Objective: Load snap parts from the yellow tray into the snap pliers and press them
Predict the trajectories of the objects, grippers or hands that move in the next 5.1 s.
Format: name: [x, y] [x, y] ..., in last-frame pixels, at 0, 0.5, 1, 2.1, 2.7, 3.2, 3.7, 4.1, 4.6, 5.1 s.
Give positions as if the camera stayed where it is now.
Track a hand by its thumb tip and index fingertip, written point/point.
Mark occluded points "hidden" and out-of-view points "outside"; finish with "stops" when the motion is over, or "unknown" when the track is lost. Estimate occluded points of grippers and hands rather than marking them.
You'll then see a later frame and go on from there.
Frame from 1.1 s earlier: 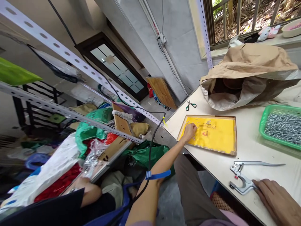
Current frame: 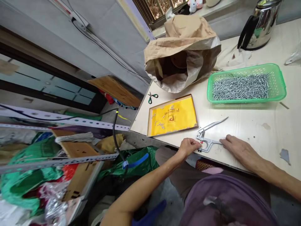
silver snap pliers: [208, 141] [208, 143] [207, 143] [215, 140] [210, 136] [212, 131] [211, 139] [213, 141] [215, 143] [214, 143]
small metal snap part: hidden hidden hidden hidden hidden hidden hidden [174, 119] [203, 143] [203, 144]
left hand: [201, 145]/[200, 147] [202, 149]/[200, 151] [203, 149]/[199, 152] [219, 142]/[218, 138] [230, 150]/[230, 145] [225, 148]/[231, 144] [163, 115]/[165, 116] [174, 120]/[176, 121] [201, 145]/[203, 147] [201, 145]/[202, 147]
right hand: [227, 145]/[221, 147] [221, 147]/[215, 126] [222, 146]/[216, 128] [223, 140]/[224, 141] [223, 122]/[224, 124] unknown

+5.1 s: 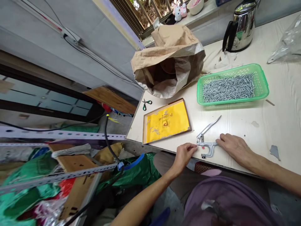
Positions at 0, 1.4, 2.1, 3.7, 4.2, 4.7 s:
silver snap pliers: [209, 144] [209, 145] [211, 143] [213, 135] [208, 142] hidden
small metal snap part: [198, 146] [204, 150] hidden hidden hidden hidden
left hand: [196, 147]/[197, 149] [205, 151]/[203, 154] [212, 149]/[210, 138] [234, 158]/[232, 142] [173, 117]/[177, 116] [166, 115]/[168, 116]
right hand: [224, 142]/[221, 146] [221, 146]/[211, 124] [221, 142]/[218, 133] unknown

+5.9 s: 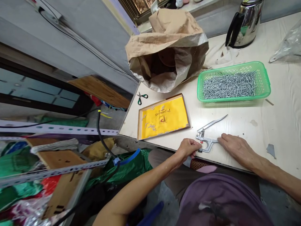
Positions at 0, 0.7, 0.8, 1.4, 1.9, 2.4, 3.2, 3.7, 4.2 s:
silver snap pliers: [208, 140] [208, 140] [208, 140] [216, 137] [216, 132] [202, 136] [202, 139] [206, 137] [208, 139]
left hand: [201, 146]/[201, 147] [202, 146]/[201, 148] [202, 146]/[201, 149] [219, 142]/[220, 127] [216, 135]/[218, 127] [228, 151]/[228, 142] [152, 124]/[154, 126] [152, 125]/[154, 128] [200, 142]/[200, 144]
right hand: [226, 141]/[222, 146] [220, 142]/[215, 121] [220, 142]/[217, 124] [221, 139]/[217, 128] [220, 136]/[219, 125] [208, 127]/[206, 131] [225, 105]/[220, 101] [218, 138]/[217, 143] [223, 139]/[218, 143]

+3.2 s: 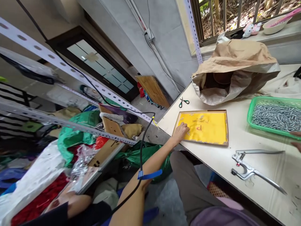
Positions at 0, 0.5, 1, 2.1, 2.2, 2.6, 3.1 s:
silver snap pliers: [246, 166] [248, 167] [251, 169] [247, 172] [247, 172] [249, 171] [260, 172]
small metal snap part: hidden hidden [239, 168] [238, 176] [238, 176] hidden hidden
left hand: [187, 129]/[188, 131] [187, 130]/[187, 133] [239, 169]/[237, 170] [238, 176]/[234, 180] [238, 177]/[234, 180] [246, 175]/[242, 169] [261, 176]/[263, 171]
right hand: [294, 141]/[283, 134] [266, 175]/[263, 180] [274, 179]/[265, 181] [260, 177]/[258, 151] [258, 175]/[256, 150] [264, 177]/[265, 165] [273, 174]/[272, 179]

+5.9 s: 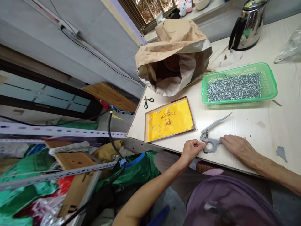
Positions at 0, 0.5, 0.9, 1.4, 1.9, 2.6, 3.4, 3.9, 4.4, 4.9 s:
silver snap pliers: [212, 141] [213, 143] [213, 143] [212, 143] [213, 144] [219, 139] [221, 134] [209, 138] [212, 135] [213, 138]
small metal snap part: [206, 145] [207, 149] [207, 149] [208, 150] [208, 151] hidden hidden hidden hidden hidden
left hand: [209, 144]/[205, 147] [209, 149]/[206, 152] [211, 149]/[206, 152] [211, 151]/[207, 153] [212, 152]/[208, 154] [220, 145]/[220, 129] [223, 138]/[223, 127] [244, 156]/[236, 139] [239, 156]/[241, 146] [193, 126]/[191, 125]
right hand: [227, 141]/[222, 145] [224, 141]/[222, 146] [225, 143]/[221, 147] [224, 146]/[218, 145] [223, 144]/[214, 123] [226, 142]/[224, 131] [228, 136]/[225, 126] [209, 137]/[208, 138] [196, 133]/[194, 137] [232, 116]/[226, 98]

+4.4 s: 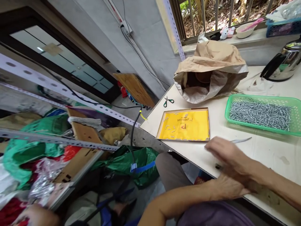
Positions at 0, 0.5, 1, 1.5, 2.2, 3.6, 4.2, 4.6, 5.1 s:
silver snap pliers: [226, 154] [227, 157] [227, 157] [227, 158] [216, 157] [227, 157] stops
small metal snap part: hidden hidden hidden [205, 124] [193, 126] [218, 161] [218, 163] [219, 163] hidden
left hand: [254, 187]/[257, 175] [207, 138]/[205, 137] [195, 129]/[195, 130] [204, 125]/[205, 126] [196, 128]/[196, 127] [219, 161]/[217, 163] [221, 164]/[216, 167] [220, 164]/[217, 167] [221, 162]/[218, 160]
right hand: [216, 147]/[211, 150] [258, 142]/[255, 123] [255, 178]/[249, 162] [239, 164]/[234, 153] [191, 124]/[192, 128] [253, 169]/[240, 161] [245, 167]/[241, 159] [239, 166]/[235, 141] [242, 163]/[242, 154]

